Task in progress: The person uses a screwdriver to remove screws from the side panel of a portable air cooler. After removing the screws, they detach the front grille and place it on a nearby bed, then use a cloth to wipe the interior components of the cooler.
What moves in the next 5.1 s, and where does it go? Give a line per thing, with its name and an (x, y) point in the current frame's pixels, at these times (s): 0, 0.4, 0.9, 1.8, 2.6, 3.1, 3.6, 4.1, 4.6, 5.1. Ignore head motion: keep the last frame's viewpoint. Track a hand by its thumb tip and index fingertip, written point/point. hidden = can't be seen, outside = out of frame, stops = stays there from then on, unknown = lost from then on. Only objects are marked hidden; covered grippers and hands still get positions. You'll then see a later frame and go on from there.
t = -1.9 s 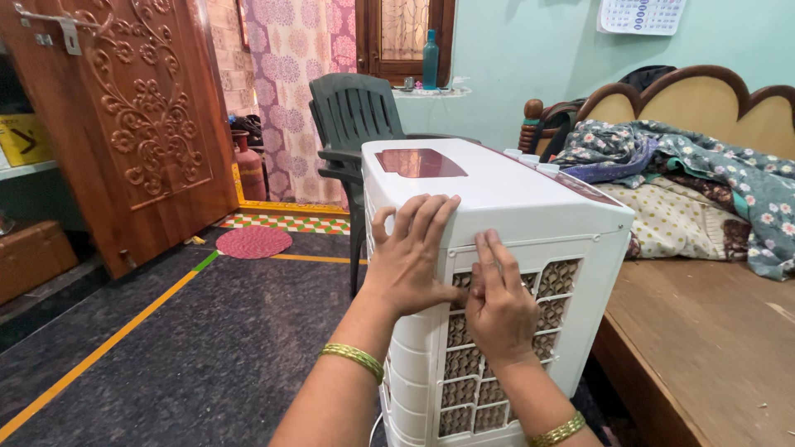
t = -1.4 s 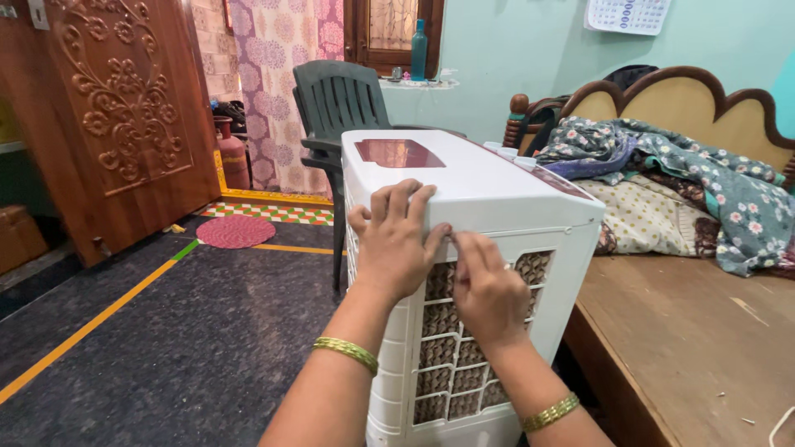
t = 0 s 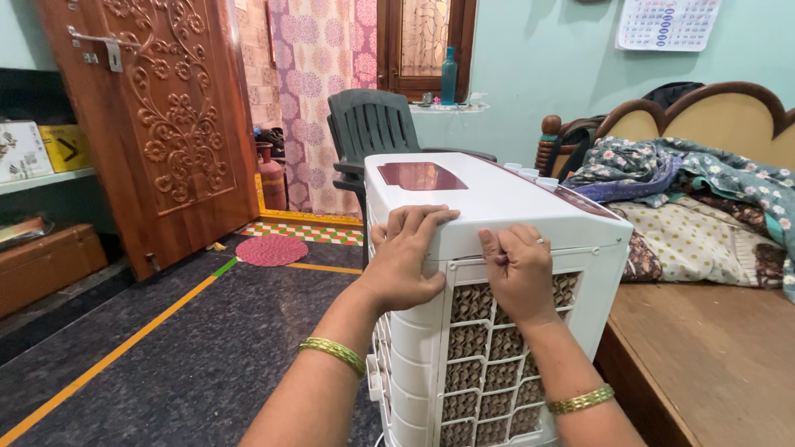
small maroon-handled screwdriver: (493, 258) (481, 265) (486, 267) (527, 252) (490, 256) (466, 263) hidden hidden hidden hidden
white portable air cooler: (483, 296) (481, 297) (484, 301) (474, 297) (461, 299) (459, 299) (465, 302) stops
left hand: (441, 279)/(456, 216) (444, 308)/(453, 218) (439, 304)/(455, 220) (448, 282)/(452, 219) (429, 294)/(449, 222) (434, 292)/(450, 219) (436, 273)/(453, 221) (444, 252)/(449, 222) (442, 239)/(444, 220) (449, 256)/(445, 222)
right hand: (481, 231)/(501, 257) (459, 267)/(485, 260) (465, 267)/(489, 263) (524, 242)/(517, 247) (477, 255)/(497, 252) (463, 257)/(478, 256) (479, 271)/(487, 270) (476, 273)/(480, 266) (458, 260)/(470, 260) (463, 261)/(480, 263)

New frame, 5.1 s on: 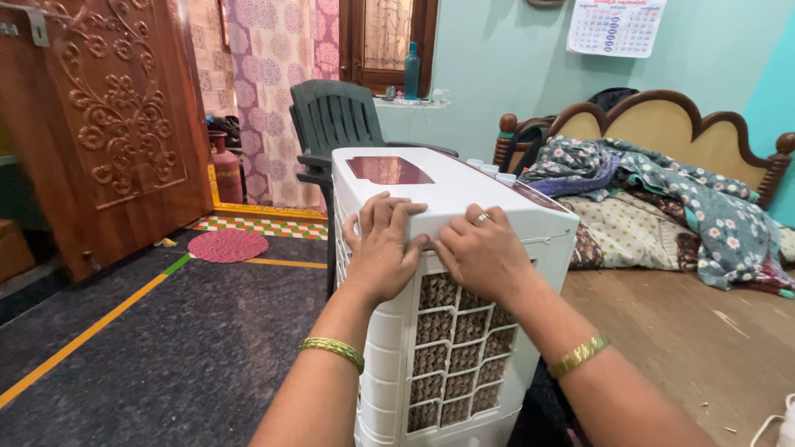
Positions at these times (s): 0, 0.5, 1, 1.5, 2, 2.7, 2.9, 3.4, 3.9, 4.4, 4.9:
small maroon-handled screwdriver: hidden hidden (535, 236) (547, 233) (532, 189) (539, 234) (541, 248) (571, 290) (557, 301) (540, 291) (552, 284)
white portable air cooler: (441, 283) (443, 280) (438, 269) (438, 274) (436, 270) (432, 276) (439, 274) (461, 283) stops
left hand: (424, 242)/(420, 210) (426, 231)/(412, 205) (437, 215)/(417, 197) (497, 229)/(475, 201) (498, 227)/(477, 204) (490, 235)/(478, 202) (487, 241)/(476, 202) (541, 247)/(491, 199) (546, 245)/(527, 203) (537, 245)/(527, 205) (546, 246)/(529, 208)
right hand: (438, 247)/(453, 248) (447, 255)/(441, 243) (535, 238)/(539, 236) (552, 237)/(554, 233) (541, 219)/(548, 222) (531, 234)/(533, 235) (547, 249)/(550, 251) (569, 292)/(572, 285) (553, 299)/(555, 300) (537, 293)/(534, 305) (556, 290)/(545, 286)

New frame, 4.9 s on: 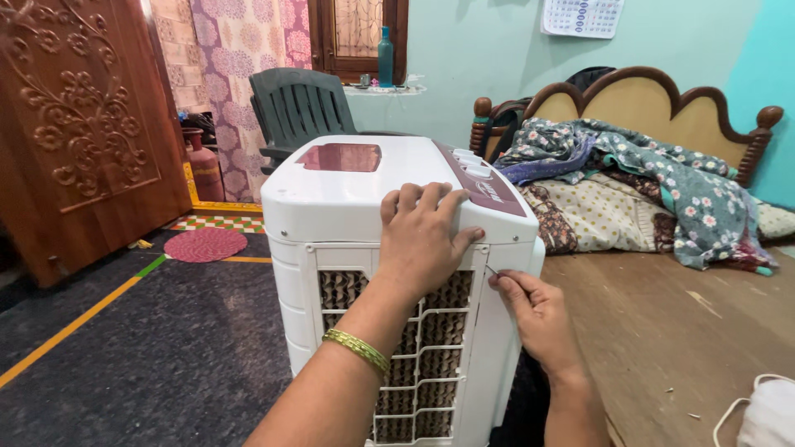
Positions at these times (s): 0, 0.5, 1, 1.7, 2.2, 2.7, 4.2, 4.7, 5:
small maroon-handled screwdriver: (498, 277) (489, 285) (481, 296) (485, 282) (492, 280) (482, 284) (508, 294) (528, 289) (524, 287)
white portable air cooler: (396, 281) (394, 286) (387, 285) (379, 283) (380, 281) (383, 280) (391, 280) stops
left hand: (481, 236)/(463, 196) (483, 248)/(455, 198) (482, 243)/(456, 191) (476, 240)/(454, 193) (473, 239)/(453, 193) (475, 239)/(453, 191) (456, 230)/(455, 191) (498, 248)/(451, 193) (489, 248)/(457, 195)
right hand: (501, 282)/(492, 279) (490, 287)/(491, 283) (481, 295)/(478, 301) (481, 284)/(488, 292) (496, 291)/(491, 284) (483, 281)/(481, 291) (511, 295)/(511, 294) (529, 290)/(528, 287) (525, 288)/(526, 283)

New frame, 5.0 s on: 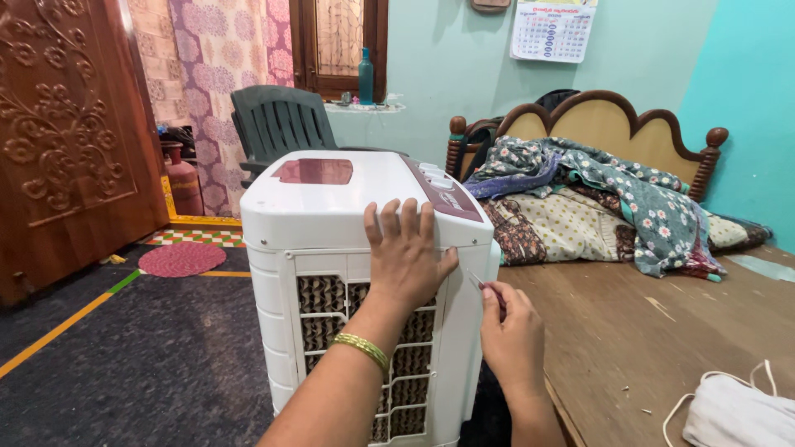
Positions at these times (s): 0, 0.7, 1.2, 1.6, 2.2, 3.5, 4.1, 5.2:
small maroon-handled screwdriver: (487, 289) (466, 279) (465, 281) (432, 275) (449, 259) (453, 259) (448, 265) (410, 272)
white portable air cooler: (364, 288) (362, 286) (362, 286) (350, 285) (344, 287) (350, 286) stops
left hand: (455, 253)/(425, 206) (420, 239)/(421, 206) (426, 242)/(424, 207) (422, 241)/(419, 205) (412, 240)/(418, 203) (447, 247)/(431, 203) (450, 251)/(433, 206) (287, 213)/(285, 194)
right hand: (487, 289)/(489, 286) (466, 279)/(468, 280) (470, 280)/(460, 283) (440, 274)/(445, 288) (449, 260)/(454, 273) (452, 261)/(449, 258) (445, 269)/(450, 273) (410, 278)/(412, 272)

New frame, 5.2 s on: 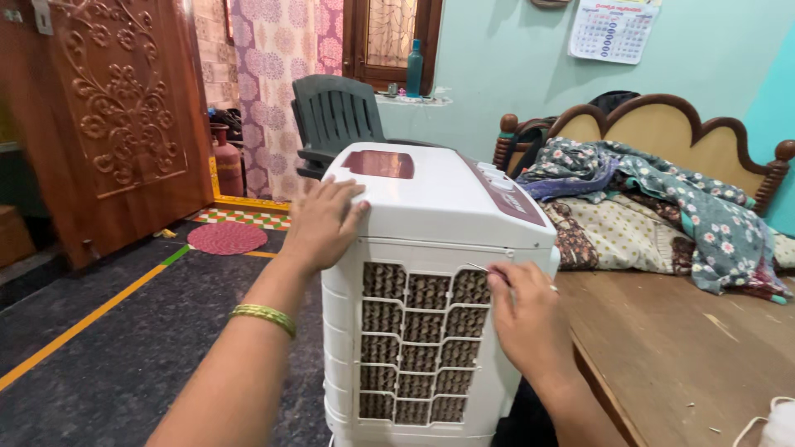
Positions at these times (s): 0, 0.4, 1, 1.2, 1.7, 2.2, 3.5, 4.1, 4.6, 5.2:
small maroon-handled screwdriver: (492, 271) (398, 240) (428, 242) (435, 249) (438, 298) (425, 286) (425, 284) (426, 270) (433, 278) (413, 286)
white portable air cooler: (426, 281) (430, 274) (431, 283) (433, 284) (425, 276) (417, 272) (414, 271) (413, 265) (423, 264) (417, 266)
left hand: (368, 205)/(364, 185) (376, 214)/(377, 197) (391, 223)/(402, 205) (398, 236)/(401, 207) (425, 232)/(428, 206) (429, 230)/(430, 203) (429, 242)/(432, 200) (426, 237)/(429, 195) stops
right hand: (493, 277)/(493, 270) (406, 250)/(406, 234) (435, 248)/(435, 241) (441, 256)/(442, 245) (430, 295)/(433, 293) (425, 290)/(430, 301) (425, 292)/(431, 304) (428, 281)/(430, 288) (435, 277)/(432, 287) (418, 291)/(408, 293)

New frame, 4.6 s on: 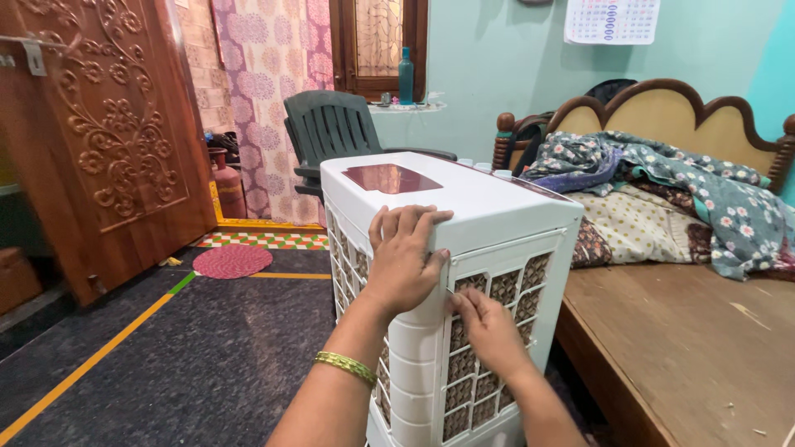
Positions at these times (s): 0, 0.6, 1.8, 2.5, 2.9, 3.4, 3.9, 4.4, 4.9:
small maroon-handled screwdriver: (452, 297) (432, 306) (446, 311) (392, 345) (462, 365) (441, 379) (439, 386) (444, 376) (453, 355)
white portable air cooler: (443, 286) (437, 288) (436, 286) (441, 288) (443, 291) (435, 287) (411, 291) (409, 287) (415, 283)
left hand: (445, 256)/(447, 215) (445, 255)/(443, 213) (431, 254)/(440, 218) (436, 268)/(441, 220) (431, 313)/(399, 258) (421, 390)/(372, 310) (428, 382)/(374, 325) (431, 373)/(379, 334) (432, 370)/(383, 332)
right hand: (454, 296)/(452, 306) (437, 311)/(428, 314) (453, 314)/(446, 337) (386, 352)/(369, 362) (469, 373)/(468, 401) (444, 386)/(443, 416) (442, 384)/(440, 408) (447, 381)/(447, 404) (450, 361)/(456, 365)

